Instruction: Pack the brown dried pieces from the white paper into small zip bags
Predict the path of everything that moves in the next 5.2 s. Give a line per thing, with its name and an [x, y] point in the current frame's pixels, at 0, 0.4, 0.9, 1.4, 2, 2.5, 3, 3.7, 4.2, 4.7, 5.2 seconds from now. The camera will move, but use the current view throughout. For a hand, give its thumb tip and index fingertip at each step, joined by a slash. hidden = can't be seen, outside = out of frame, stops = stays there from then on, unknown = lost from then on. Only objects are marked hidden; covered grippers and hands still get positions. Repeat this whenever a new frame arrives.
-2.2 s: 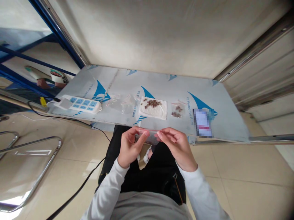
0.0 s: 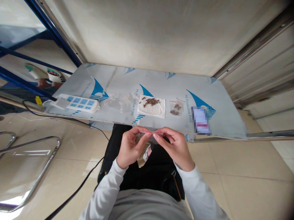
small clear zip bag: [150, 137] [149, 138] [154, 131] [176, 108] [173, 106] stops
small clear zip bag: [125, 103] [125, 103] [125, 103] [119, 103] [119, 110] [133, 126] [141, 129] [141, 131] [141, 134] [133, 135] [132, 130]
left hand: [150, 134]/[150, 134] [152, 135]/[151, 136] [151, 126]/[152, 130] [124, 106]/[118, 103] [120, 107]/[117, 106] [127, 122]/[125, 119] [142, 131]/[142, 129] [140, 134]/[138, 141] [145, 138]/[147, 123] [141, 135]/[138, 129] [140, 132]/[137, 127]
right hand: [154, 136]/[153, 135] [155, 138]/[154, 137] [161, 128]/[160, 128] [181, 102]/[186, 100] [141, 108]/[144, 100] [140, 118]/[140, 118] [142, 137]/[144, 134] [148, 130]/[145, 128] [143, 132]/[143, 139] [155, 104]/[152, 101] [156, 101]/[154, 101]

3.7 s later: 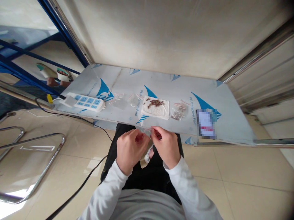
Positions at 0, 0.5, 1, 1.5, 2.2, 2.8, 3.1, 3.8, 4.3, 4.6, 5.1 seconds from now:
small clear zip bag: [147, 131] [147, 134] [138, 134] [137, 130] [144, 123] [137, 123] [136, 122] [138, 121] [140, 123] [138, 122] [136, 123]
left hand: [145, 134]/[143, 141] [150, 139]/[152, 124] [145, 135]/[142, 129] [144, 132]/[142, 127] [151, 125]/[150, 118] [146, 124]/[142, 119] [145, 123]/[141, 118] [146, 122]/[142, 117] [148, 125]/[146, 119] [149, 123]/[144, 118] [149, 125]/[144, 120]
right hand: [152, 131]/[149, 129] [148, 132]/[147, 139] [159, 105]/[156, 103] [160, 103]/[158, 102] [146, 124]/[143, 120] [163, 104]/[160, 104] [163, 104]/[160, 103] [160, 101]/[161, 99] [143, 122]/[140, 119] [154, 110]/[152, 108] [163, 102]/[161, 101]

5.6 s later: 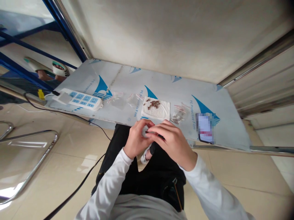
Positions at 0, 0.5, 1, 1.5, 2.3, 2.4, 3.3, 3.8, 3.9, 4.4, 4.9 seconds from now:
small clear zip bag: [146, 131] [157, 138] [154, 135] [153, 134] [154, 137] [155, 138] [156, 139] [181, 113] stops
small clear zip bag: [120, 102] [120, 102] [120, 102] [120, 102] [120, 102] [120, 102] [120, 102] [120, 102] [120, 102] [126, 102] [155, 138]
left hand: [154, 133]/[153, 127] [150, 130]/[148, 131] [150, 131]/[150, 130] [150, 130]/[149, 130] [154, 133]/[154, 133] [154, 133]/[153, 133] [155, 133]/[155, 135] [131, 108]/[131, 108] [129, 104]/[126, 101] [126, 99]/[126, 98] [143, 134]/[148, 134]
right hand: [149, 136]/[147, 135] [166, 132]/[166, 133] [156, 134]/[155, 130] [156, 133]/[155, 131] [160, 136]/[158, 134] [160, 135]/[159, 134] [159, 135]/[157, 133] [185, 105]/[188, 104] [188, 105]/[192, 104] [186, 118]/[190, 113] [157, 129]/[152, 125]

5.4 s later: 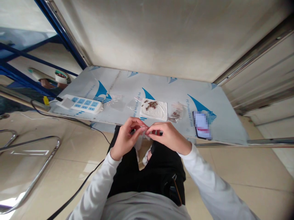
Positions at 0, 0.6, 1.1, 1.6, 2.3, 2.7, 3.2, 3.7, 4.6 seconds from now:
small clear zip bag: [143, 137] [138, 147] [146, 141] [139, 138] [138, 137] [138, 131] [135, 126] [134, 124] [137, 123]
left hand: [145, 130]/[142, 125] [145, 131]/[141, 128] [152, 152]/[151, 130] [149, 142]/[144, 135] [149, 142]/[140, 128] [148, 136]/[141, 127] [145, 131]/[138, 124] [146, 129]/[140, 122] [148, 127]/[143, 122]
right hand: [148, 135]/[145, 137] [144, 145]/[141, 140] [144, 143]/[147, 142] [147, 126]/[145, 125] [140, 129]/[140, 132] [151, 107]/[150, 108] [149, 107]/[146, 108] [148, 109]/[147, 105] [154, 108]/[154, 106]

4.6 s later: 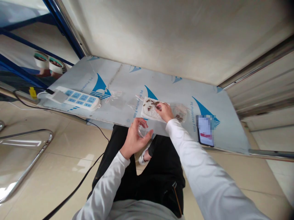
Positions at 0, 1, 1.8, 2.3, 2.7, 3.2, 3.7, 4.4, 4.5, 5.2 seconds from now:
small clear zip bag: [143, 130] [144, 128] [148, 126] [143, 126] [144, 125] [148, 125] [145, 125] [152, 128] [154, 129] [165, 146]
left hand: [151, 131]/[146, 126] [151, 129]/[147, 123] [154, 126]/[150, 121] [151, 125]/[146, 121] [151, 125]/[147, 121] [154, 127]/[152, 121] [152, 123]/[148, 120] [157, 129]/[155, 122] [159, 132]/[154, 121] [160, 134]/[157, 134]
right hand: [157, 109]/[156, 107] [160, 107]/[157, 107] [158, 115]/[155, 112] [160, 106]/[156, 104] [160, 105]/[157, 104] [150, 125]/[148, 123] [155, 108]/[154, 108] [151, 128]/[152, 131] [153, 130]/[154, 134] [164, 139]/[162, 139]

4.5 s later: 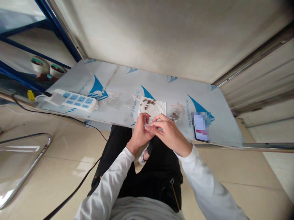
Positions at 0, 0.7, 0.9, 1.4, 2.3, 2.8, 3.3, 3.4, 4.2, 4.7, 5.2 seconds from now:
small clear zip bag: [148, 126] [159, 141] [160, 140] [163, 144] [159, 141] [161, 140] [178, 113] [178, 113] [183, 116] stops
small clear zip bag: [113, 100] [113, 100] [113, 100] [113, 100] [113, 100] [113, 100] [113, 100] [110, 101] [127, 120] [148, 141] [152, 148]
left hand: [155, 129]/[149, 119] [154, 130]/[151, 131] [155, 133]/[154, 134] [157, 133]/[155, 134] [156, 131]/[156, 132] [152, 127]/[155, 135] [113, 103]/[107, 97] [112, 102]/[105, 96] [123, 116]/[119, 112] [140, 138]/[144, 136] [142, 135]/[140, 142]
right hand: [148, 127]/[149, 131] [157, 135]/[156, 135] [160, 135]/[158, 133] [164, 137]/[162, 136] [159, 131]/[158, 133] [163, 130]/[159, 129] [183, 108]/[186, 106] [183, 109]/[189, 106] [156, 124]/[155, 116] [145, 132]/[143, 132] [153, 143]/[149, 139]

